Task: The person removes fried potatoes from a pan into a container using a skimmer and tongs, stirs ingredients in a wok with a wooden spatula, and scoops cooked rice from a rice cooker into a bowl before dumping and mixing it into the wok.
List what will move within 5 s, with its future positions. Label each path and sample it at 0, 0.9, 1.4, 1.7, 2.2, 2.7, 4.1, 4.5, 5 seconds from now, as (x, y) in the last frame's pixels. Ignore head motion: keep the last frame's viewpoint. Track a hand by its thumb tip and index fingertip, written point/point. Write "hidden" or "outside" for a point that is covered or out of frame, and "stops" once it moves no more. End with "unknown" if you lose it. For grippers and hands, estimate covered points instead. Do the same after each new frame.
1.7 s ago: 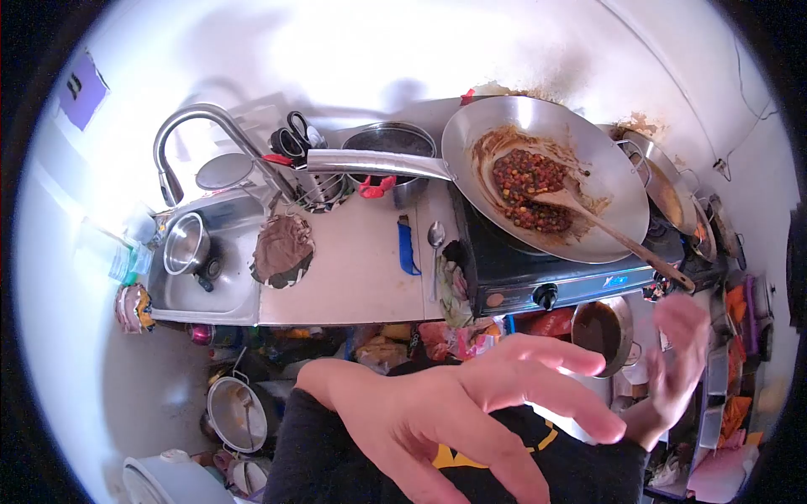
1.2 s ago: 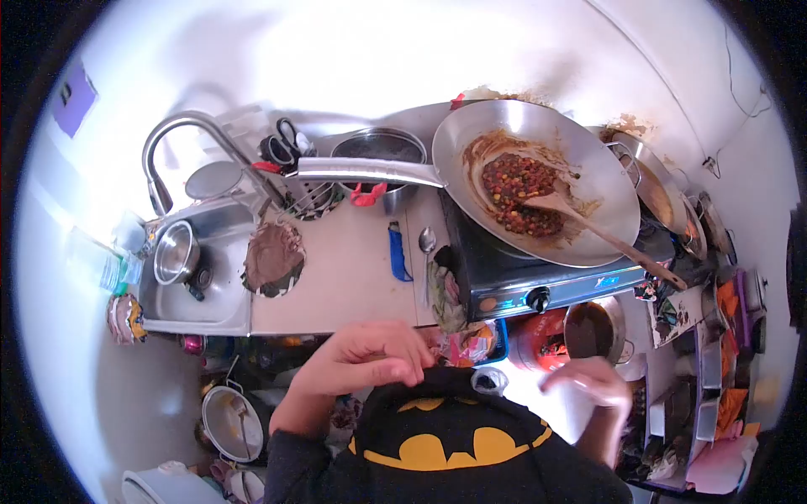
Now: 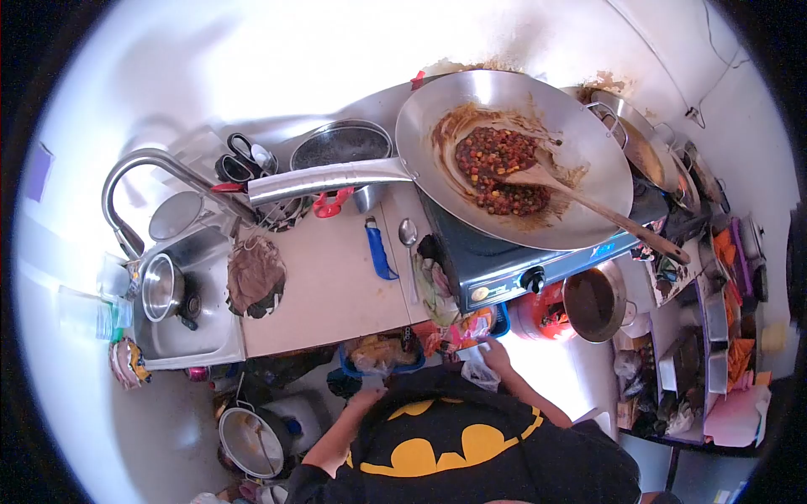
wooden spatula: (588, 204) (588, 204) (588, 204) (588, 204) (582, 187) (555, 165) (547, 132) (643, 182) (640, 151)
left hand: (387, 392)/(380, 391) (388, 387)/(392, 389) (387, 399)/(378, 393) (364, 386)/(356, 342) (294, 206)/(277, 150) (309, 203)/(297, 179) (309, 204)/(294, 173) stops
right hand: (475, 346)/(475, 342) (475, 385)/(476, 378) (486, 375)/(493, 372) (660, 309)/(665, 283) (654, 229)/(631, 199) (627, 203)/(609, 184) (627, 158)/(601, 144) (714, 205)/(693, 183) (704, 161)/(687, 156)

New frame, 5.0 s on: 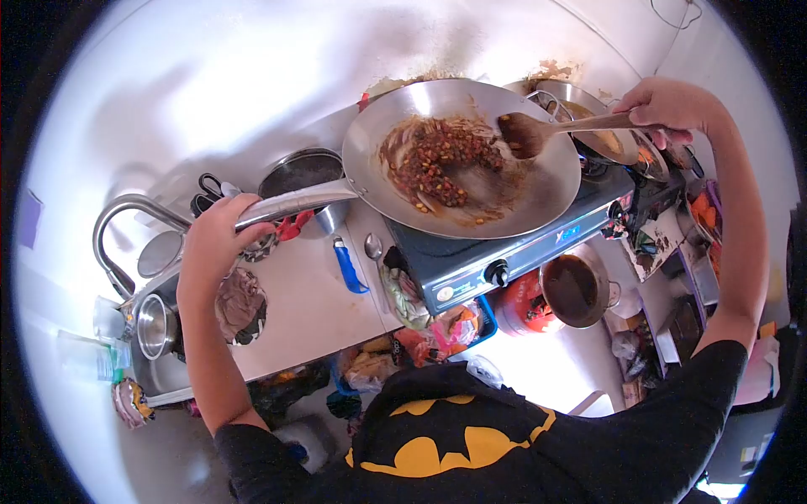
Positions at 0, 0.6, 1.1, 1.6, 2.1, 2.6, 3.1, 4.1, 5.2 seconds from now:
wooden spatula: (574, 126) (467, 146) (511, 171) (457, 136) (545, 178) (546, 193) stops
left hand: (268, 226)/(257, 200) (270, 230)/(257, 206) (271, 229)/(259, 206) (269, 233)/(256, 209) (259, 225)/(235, 189) (278, 357)/(260, 341) (224, 501)/(215, 496) outside outside
right hand: (640, 119)/(623, 119) (553, 130)/(522, 119) (587, 178)/(569, 164) (533, 133)/(511, 124) (625, 194)/(599, 171) (625, 246)/(629, 225) (386, 473)/(377, 454) outside outside

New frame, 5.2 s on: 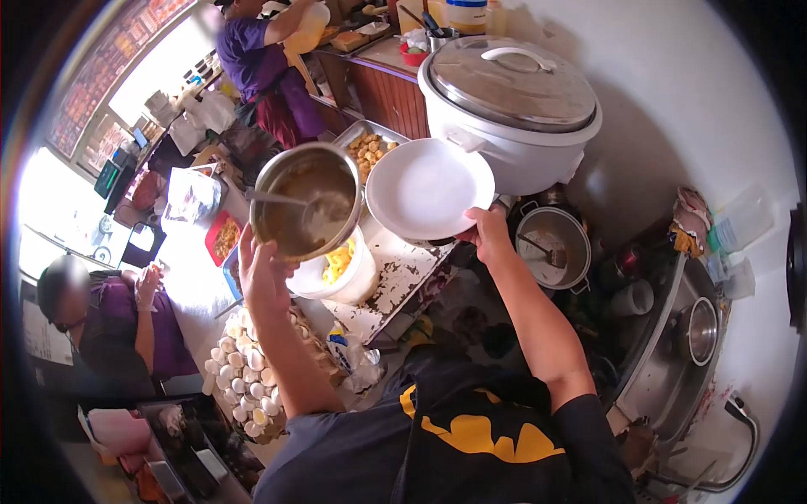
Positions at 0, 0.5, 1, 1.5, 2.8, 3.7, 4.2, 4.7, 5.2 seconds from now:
white plate: (430, 189) (437, 201) (582, 325) (616, 448) (661, 398) stops
pink metal sauce bowl with spoon: (306, 203) (312, 246) stops
large steel rice bowl: (452, 235) (452, 235) (436, 192) (432, 207) (653, 420) (635, 468) (629, 477) (636, 476) (636, 476)
white plastic rice paddle: hidden hidden (426, 186) (426, 186) (426, 186) (426, 186) (637, 487) outside outside
left hand: (271, 244)/(257, 221) (261, 262)/(239, 254) (423, 231)/(406, 227) (414, 230)/(425, 229) (629, 406)/(628, 408) (619, 455)/(619, 450) (616, 462)/(616, 460) (635, 461)/(615, 454) (638, 453)/(637, 425)
right hand: (467, 208)/(467, 204) (473, 222)/(474, 213) (597, 375)/(606, 359) (573, 476)/(575, 476) (564, 499)/outside outside (614, 489)/(621, 487) outside outside

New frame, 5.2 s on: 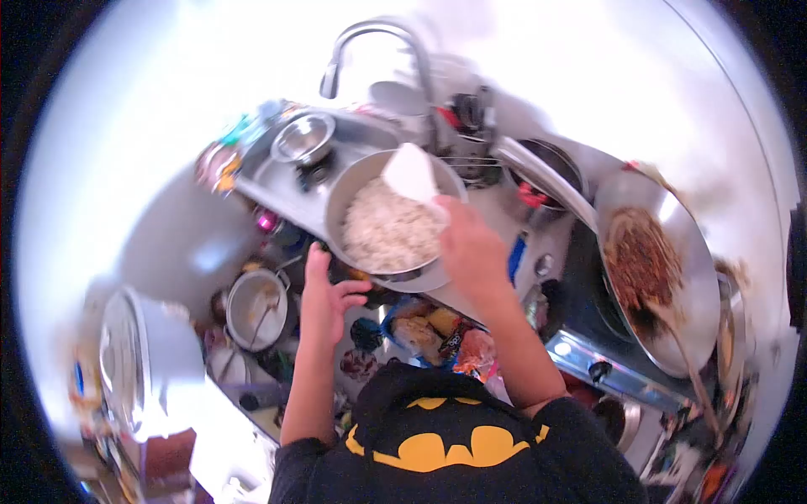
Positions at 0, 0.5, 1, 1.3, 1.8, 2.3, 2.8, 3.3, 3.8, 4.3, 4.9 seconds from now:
white plastic rice paddle: (419, 185) (409, 134) (202, 237) (164, 271) (154, 280) (144, 289) (142, 321) (139, 314) (139, 314) (139, 314) hidden
steel rice cooker lid with white handle: (119, 359) (119, 359) (125, 357) (127, 360) (127, 360) (118, 359) (124, 361) (130, 359) (129, 365) (114, 298) hidden
left hand: (319, 253)/(318, 246) (110, 271)/(106, 267) (104, 362)/(101, 358) (106, 363)/(103, 359) (106, 362)/(101, 358) (93, 364)/(91, 360) (101, 364)/(97, 360) (105, 362)/(101, 359) (104, 363)/(98, 358) (137, 216)/(141, 200) (347, 213)/(361, 213)
right hand: (451, 232)/(443, 204) (365, 204)/(371, 173) (162, 268)/(161, 251) (140, 285)/(139, 273) (135, 278)/(134, 272) (130, 283)/(130, 279) (133, 321)/(129, 311) (138, 296)/(133, 281) (164, 280)/(158, 266) (248, 264)/(240, 250) (366, 269)/(396, 269)

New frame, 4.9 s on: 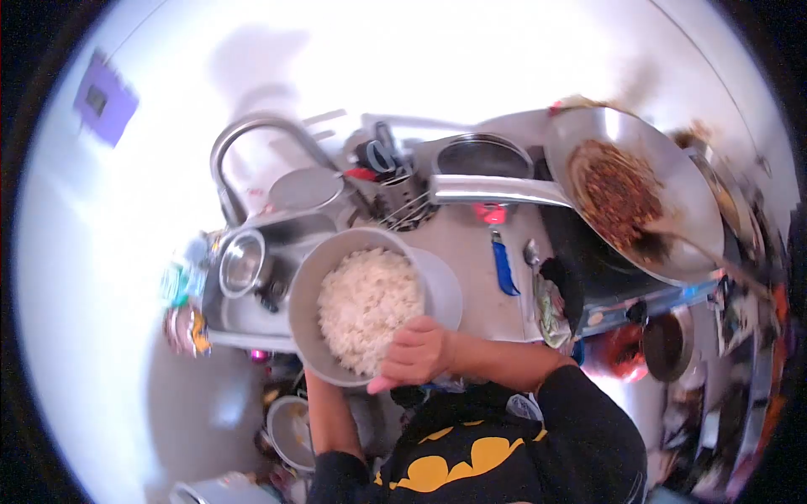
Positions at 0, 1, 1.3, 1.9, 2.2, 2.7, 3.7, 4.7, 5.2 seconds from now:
wooden spatula: hidden (754, 287) (754, 287) (754, 287) (754, 287) (754, 287) (754, 287) (761, 232) (762, 126)
large steel rice bowl: (359, 306) (623, 69) (635, 114) (625, 145) (623, 140) (655, 109) (665, 61) (656, 72) (695, 107)
left hand: (323, 319)/(335, 310) (522, 31)/(568, 49) (598, 60)/(623, 86) (573, 79)/(576, 112) (587, 73)/(587, 114) (630, 38)/(616, 73) (590, 68)/(579, 54) (598, 25)/outside (644, 59)/(655, 23)

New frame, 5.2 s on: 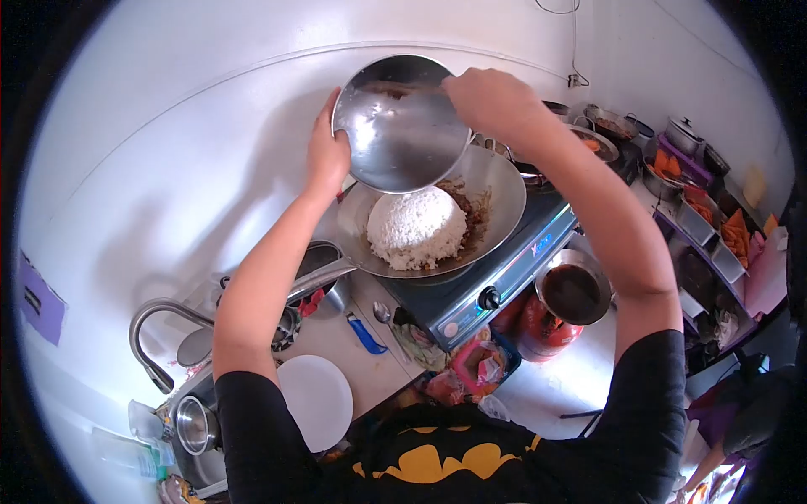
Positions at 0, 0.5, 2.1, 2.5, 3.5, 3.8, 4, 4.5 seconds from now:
wooden spatula: (426, 89) (410, 87) (435, 208) (431, 212) (421, 223) (427, 214) (430, 200) (434, 186)
large steel rice bowl: (402, 123) (379, 109) (199, 191) (276, 496) outside outside outside hidden
left hand: (335, 131)/(335, 92) (313, 127)/(307, 87) (131, 250)/(138, 228) unknown
right hand: (466, 99)/(468, 99) (483, 92)/(462, 85) (469, 171)/(458, 175) unknown

